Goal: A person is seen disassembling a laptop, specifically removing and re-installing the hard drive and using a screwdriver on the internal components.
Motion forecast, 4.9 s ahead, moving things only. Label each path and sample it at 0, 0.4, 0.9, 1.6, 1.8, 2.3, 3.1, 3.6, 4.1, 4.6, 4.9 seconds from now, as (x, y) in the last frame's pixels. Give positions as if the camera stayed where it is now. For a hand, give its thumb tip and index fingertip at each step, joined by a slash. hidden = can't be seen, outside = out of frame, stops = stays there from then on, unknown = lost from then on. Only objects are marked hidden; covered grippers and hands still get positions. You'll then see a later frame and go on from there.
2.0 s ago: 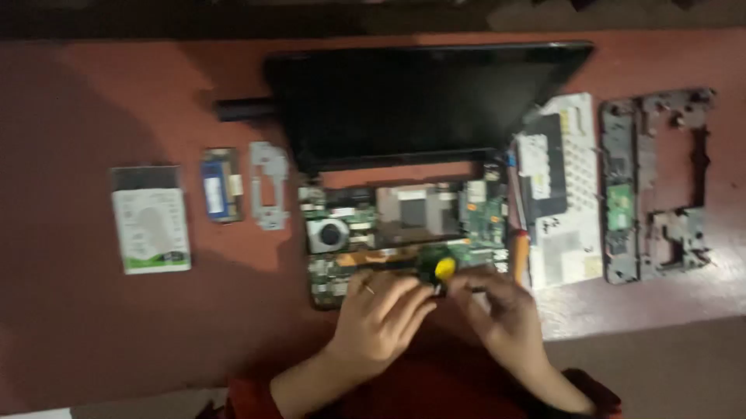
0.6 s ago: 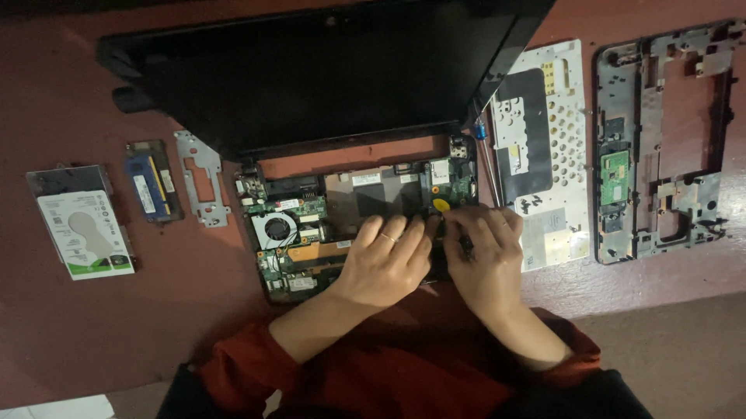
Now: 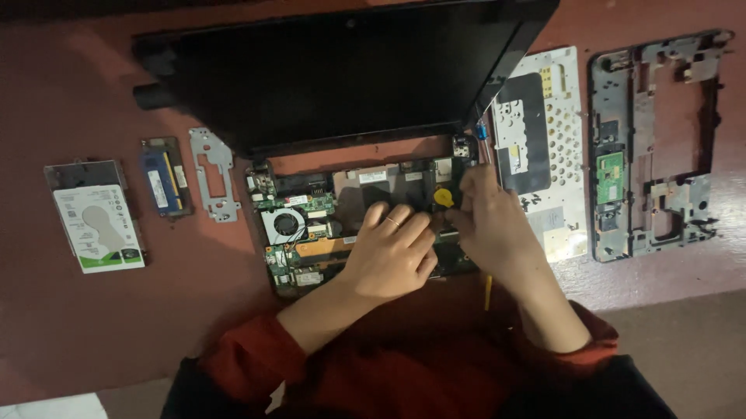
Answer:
hard drive with white and green label: (96, 216) (96, 216) (96, 216) (96, 216) (96, 216) (96, 216) (96, 216) (96, 216) (96, 216) (101, 219) (109, 247)
left hand: (425, 241)/(423, 242) (417, 234)/(437, 200) (432, 247)/(451, 207) (438, 252)/(447, 228) (435, 251)/(446, 226) (432, 253)/(448, 225) (431, 248)/(448, 219) (431, 252)/(452, 222) (205, 293)/(199, 276) (128, 245)/(30, 237) (124, 279)/(45, 266)
right hand: (452, 216)/(466, 188) (461, 229)/(477, 221) (460, 218)/(464, 215) (469, 205)/(453, 200) (477, 213)/(461, 206) (457, 201)/(452, 204) (468, 201)/(461, 199) (487, 218)/(484, 205) (400, 281)/(396, 270) (283, 308)/(275, 305) (295, 291)/(281, 293)

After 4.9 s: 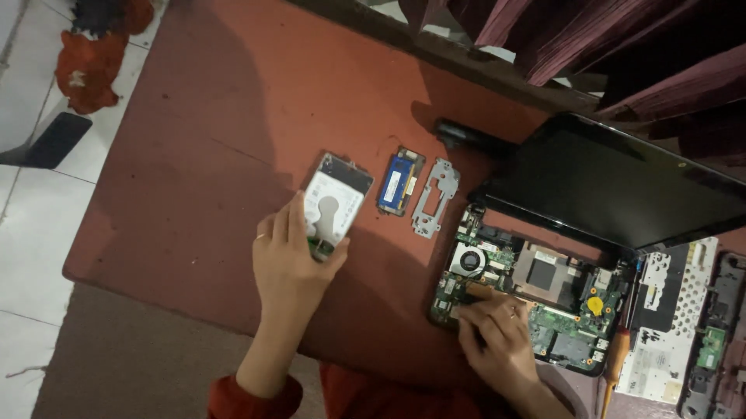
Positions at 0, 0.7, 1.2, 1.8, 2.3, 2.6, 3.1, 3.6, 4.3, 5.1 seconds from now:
hard drive with white and green label: (333, 206) (359, 298) (343, 290) (402, 324) outside outside (580, 334) (552, 309) (592, 318) (592, 318)
yellow-orange screwdriver: (615, 365) (615, 365) (615, 365) (615, 365) (615, 365) (615, 365) (615, 365) (615, 365) (628, 358) outside
left hand: (344, 238)/(298, 197) (346, 331)/(345, 296) (320, 288)/(331, 311) (376, 379)/(371, 312) outside/(574, 395) outside/(584, 386) (414, 292)/(421, 276) (367, 255)/(366, 253) (394, 264)/(395, 261) (644, 373)/(663, 382)
right hand: (461, 315)/(458, 311) (475, 314)/(471, 314) (480, 316)/(476, 314) (521, 341)/(517, 333) (655, 414)/(626, 360) (618, 383)/(588, 337) (581, 327)/(595, 288) (565, 307)/(584, 284) (617, 364)/(637, 351) outside

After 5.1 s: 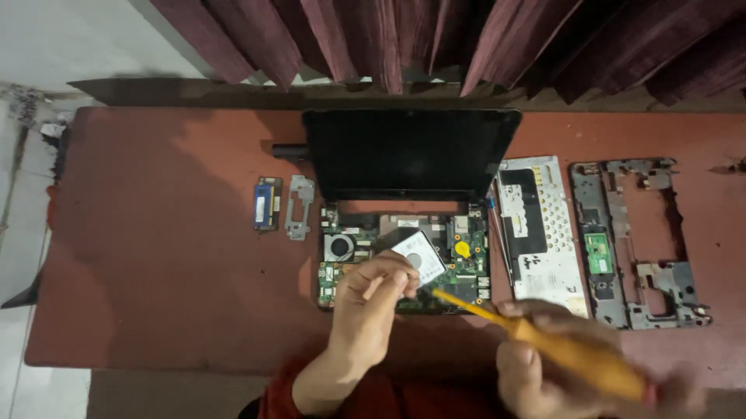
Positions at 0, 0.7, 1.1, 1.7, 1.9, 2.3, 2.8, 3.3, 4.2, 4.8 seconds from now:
hard drive with white and green label: (414, 260) (414, 260) (414, 260) (416, 264) (416, 270) (405, 272) (383, 290) (378, 289) (358, 277) (357, 263)
yellow-orange screwdriver: (548, 342) (499, 345) (488, 320) (544, 263) (552, 264) (580, 290) (531, 333) (520, 323) (503, 288) (485, 257)
tiny dark screw: hidden (398, 270) (392, 258) (448, 225) (455, 229) (473, 263) (430, 283) (420, 274) (402, 258) (397, 244)
left hand: (402, 279)/(411, 280) (393, 272)/(403, 274) (387, 260)/(398, 259) (406, 269)/(400, 244) (410, 266)/(401, 252) (394, 262)/(391, 254) (367, 269)/(380, 256) (365, 270)/(369, 262) (348, 263)/(353, 252) (347, 253)/(349, 242)
right hand: (516, 343)/(540, 318) (487, 348)/(507, 327) (469, 322)/(482, 300) (549, 267)/(621, 267) (552, 264)/(619, 264) (574, 296)/(663, 302) (532, 338)/(551, 325) (509, 321)/(533, 302) (543, 311)/(560, 294) (530, 260)/(521, 250)

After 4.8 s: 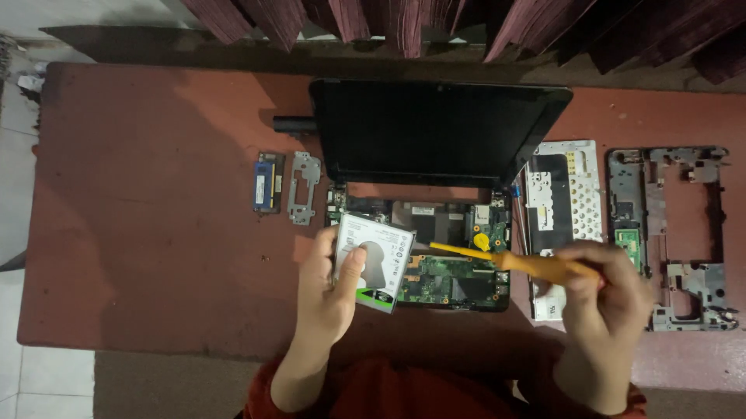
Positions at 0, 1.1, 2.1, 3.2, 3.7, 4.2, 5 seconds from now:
hard drive with white and green label: (372, 262) (370, 227) (370, 226) (377, 230) (384, 256) (371, 253) (371, 253)
yellow-orange screwdriver: (519, 264) (487, 223) (486, 222) (492, 233) (574, 232) (481, 231) (430, 231)
tiny dark screw: (417, 242) (408, 206) (406, 204) (414, 213) hidden hidden hidden
left hand: (362, 252)/(363, 236) (362, 214)/(364, 204) (362, 213)/(362, 204) (371, 220)/(374, 209) (363, 246)/(363, 228) (281, 265)/(271, 252) (250, 264)/(246, 260)
right hand: (574, 274)/(561, 258) (520, 240)/(544, 211) (511, 238)/(539, 222) (496, 237)/(513, 232) (624, 229)/(615, 252) (529, 208)/(514, 227) (469, 203)/(459, 221)

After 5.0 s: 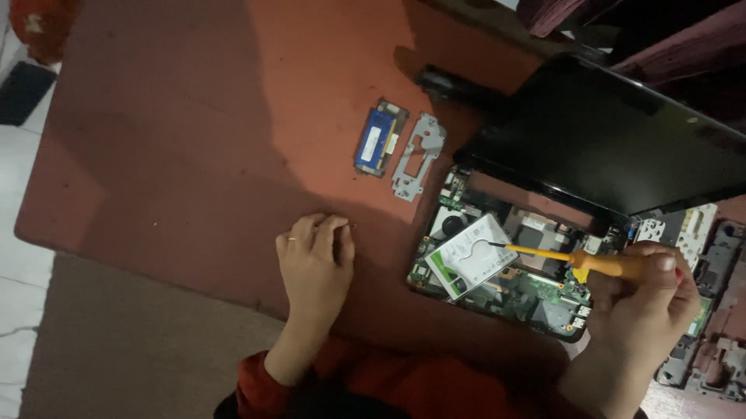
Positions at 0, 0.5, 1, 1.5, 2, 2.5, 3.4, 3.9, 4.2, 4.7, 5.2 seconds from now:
hard drive with white and green label: (472, 256) (472, 256) (472, 256) (472, 256) (478, 254) (485, 246) (491, 262) (471, 253) (463, 246) (465, 247) (470, 248)
yellow-orange screwdriver: (583, 261) (570, 318) (614, 380) (615, 392) (662, 357) (655, 350) (589, 360) (593, 352) (608, 350) (592, 342) (593, 336)
tiny dark screw: (349, 223) (424, 255) (538, 303) (552, 301) (591, 260) (575, 270) (486, 308) (486, 304) (502, 310) (488, 302) (489, 297)
left hand: (343, 228)/(342, 223) (456, 266)/(458, 265) (545, 310)/(554, 313) (555, 311)/(563, 296) (480, 277)/(449, 238) (483, 256)/(460, 207) (512, 319)/(491, 224) (492, 303)/(469, 220) (484, 295)/(458, 215) (485, 294)/(458, 215) (493, 293)/(463, 209)
right hand: (667, 254)/(625, 263) (633, 335)/(606, 328) outside/(650, 400) outside (710, 407)/(709, 393) (710, 377)/(711, 371) (638, 374)/(637, 379) (640, 393)/(643, 374) (632, 395)/(720, 358) (622, 374)/(686, 364) (639, 367)/(707, 357)

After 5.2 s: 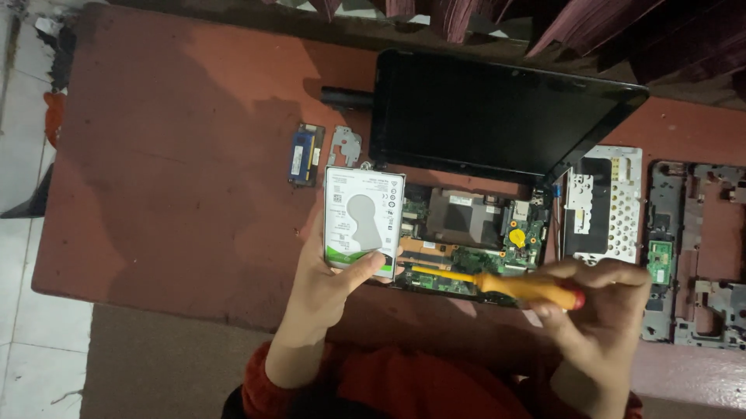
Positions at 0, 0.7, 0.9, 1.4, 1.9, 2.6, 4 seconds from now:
hard drive with white and green label: (362, 223) (362, 222) (365, 222) (366, 224) (371, 230) (409, 241) (403, 238)
yellow-orange screwdriver: (494, 284) (492, 285) (495, 283) (496, 294) (506, 298) (569, 259) (492, 216)
left hand: (380, 256)/(355, 194) (381, 256)/(358, 192) (382, 257)/(358, 203) (381, 260)/(360, 203) (390, 269)/(369, 202) (401, 239)/(396, 243) (289, 228)/(292, 224)
right hand: (541, 306)/(587, 279) (521, 320)/(576, 293) (540, 303)/(577, 277) (548, 314)/(562, 287) (538, 322)/(574, 301) (602, 269)/(609, 272) (515, 219)/(527, 224)

